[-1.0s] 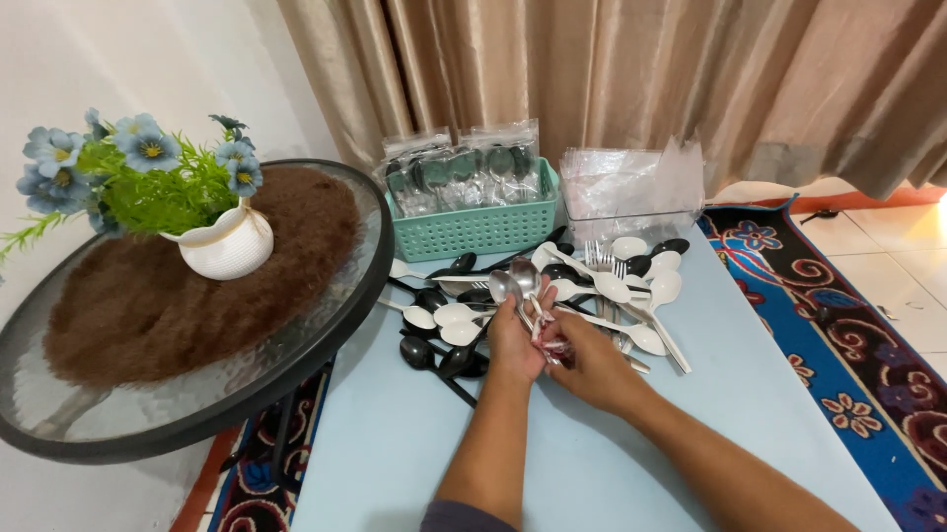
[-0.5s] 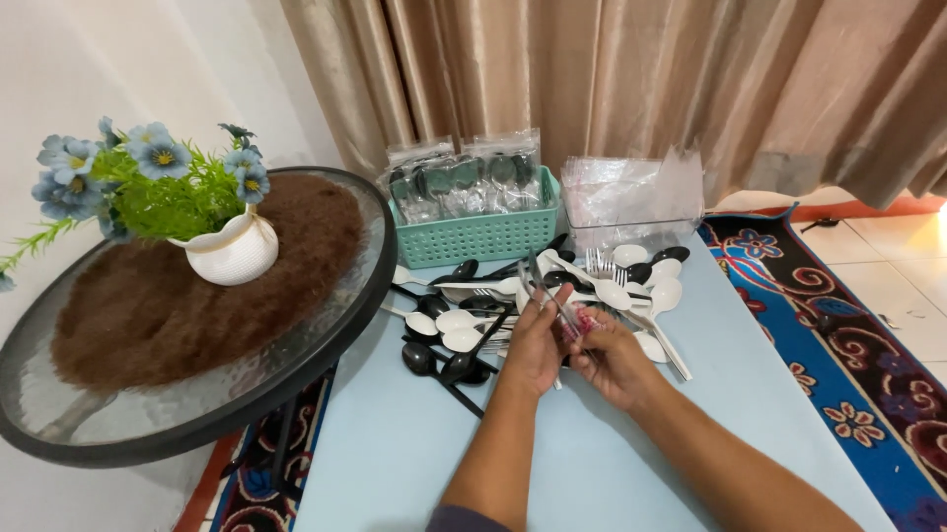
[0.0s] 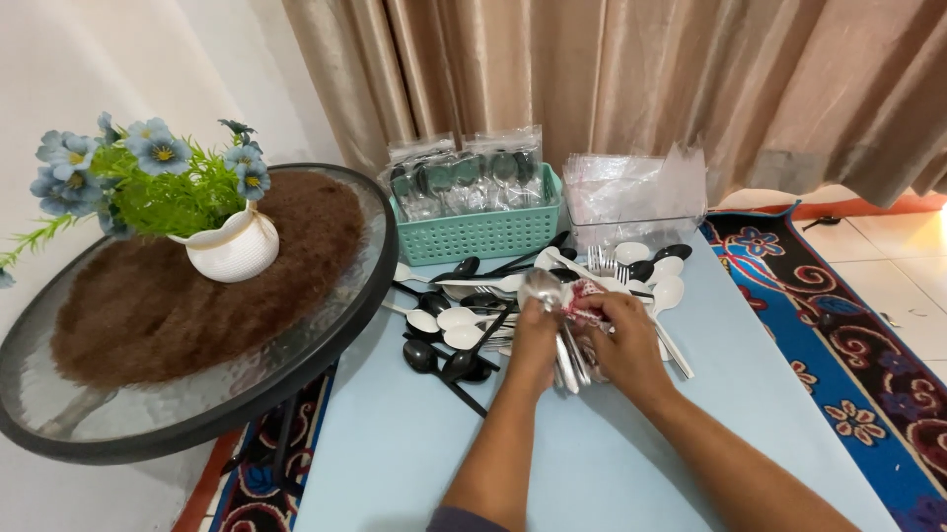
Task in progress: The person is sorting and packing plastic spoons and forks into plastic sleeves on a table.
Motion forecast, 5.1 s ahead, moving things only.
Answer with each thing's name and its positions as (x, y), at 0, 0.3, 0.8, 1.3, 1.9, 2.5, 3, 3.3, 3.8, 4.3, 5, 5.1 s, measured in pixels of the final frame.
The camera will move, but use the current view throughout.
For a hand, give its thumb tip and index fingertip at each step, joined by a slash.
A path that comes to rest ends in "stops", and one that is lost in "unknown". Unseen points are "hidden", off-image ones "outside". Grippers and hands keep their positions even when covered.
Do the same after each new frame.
bunch of metal spoons: (556, 325) (588, 358) (575, 337) (575, 338) (548, 304) (572, 310) (565, 307) (549, 304) (552, 305) (549, 319) (580, 344) (578, 338)
red and white checkered cloth: (586, 306) (609, 281) (589, 295) (593, 296) (577, 311) (603, 310) (593, 318) (575, 327) (577, 330) (594, 302) (595, 298) (585, 301)
left hand: (567, 306)/(565, 296) (612, 350)/(621, 336) (588, 315)/(597, 312) (587, 317)/(591, 323) (544, 285)/(551, 296) (580, 304)/(576, 312) (567, 297)/(571, 296) (552, 298)/(553, 294) (553, 299)/(553, 289) (554, 303)/(556, 299) (599, 333)/(611, 321) (591, 327)/(604, 310)
right hand: (587, 325)/(580, 306) (615, 301)/(597, 289) (588, 311)/(582, 301) (595, 306)/(589, 300) (563, 334)/(588, 294) (582, 327)/(596, 295) (584, 330)/(587, 305) (570, 324)/(572, 322) (567, 343)/(577, 336) (590, 312)/(597, 305) (594, 309)/(584, 283) (587, 317)/(576, 283)

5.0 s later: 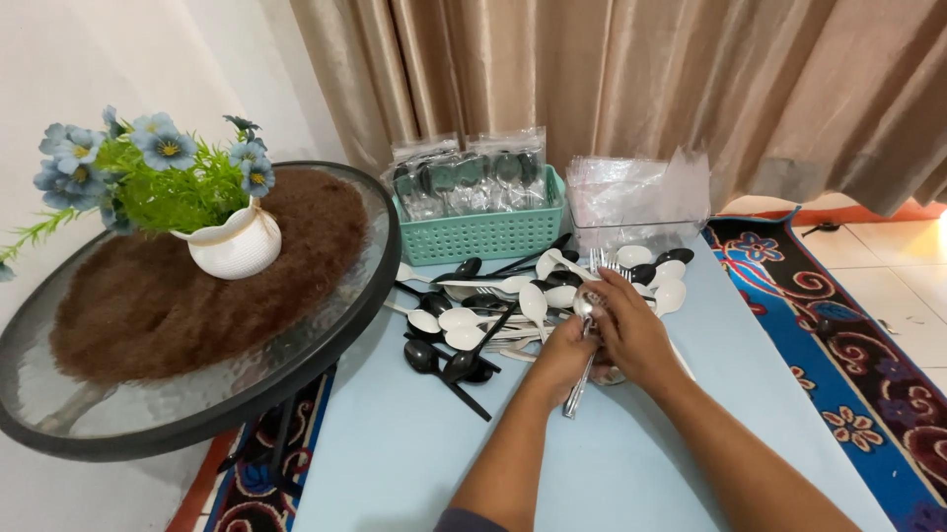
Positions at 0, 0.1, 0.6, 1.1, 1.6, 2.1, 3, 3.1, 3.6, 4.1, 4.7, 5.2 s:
bunch of metal spoons: (583, 346) (582, 340) (576, 334) (584, 338) (562, 311) (553, 309) (576, 339) (582, 342) (584, 335) (605, 353) (564, 310) (552, 306)
red and white checkered cloth: (599, 300) (589, 303) (591, 299) (604, 300) (585, 323) (576, 329) (603, 304) (598, 301) (606, 300) (650, 284) (580, 315) (576, 332)
left hand: (603, 334)/(615, 323) (595, 329)/(608, 312) (595, 335)/(606, 310) (597, 336)/(604, 321) (569, 304)/(565, 284) (558, 307)/(558, 298) (590, 327)/(596, 321) (597, 334)/(608, 324) (596, 330)/(604, 322) (616, 352)/(626, 339) (577, 312)/(573, 291) (566, 304)/(560, 291)
right hand: (598, 310)/(588, 285) (591, 318)/(580, 284) (598, 313)/(579, 288) (599, 310)/(600, 281) (576, 337)/(583, 312) (568, 341)/(570, 322) (600, 311)/(593, 281) (597, 311)/(594, 276) (606, 299)/(606, 285) (631, 285)/(654, 286) (569, 330)/(574, 283) (568, 344)/(574, 314)

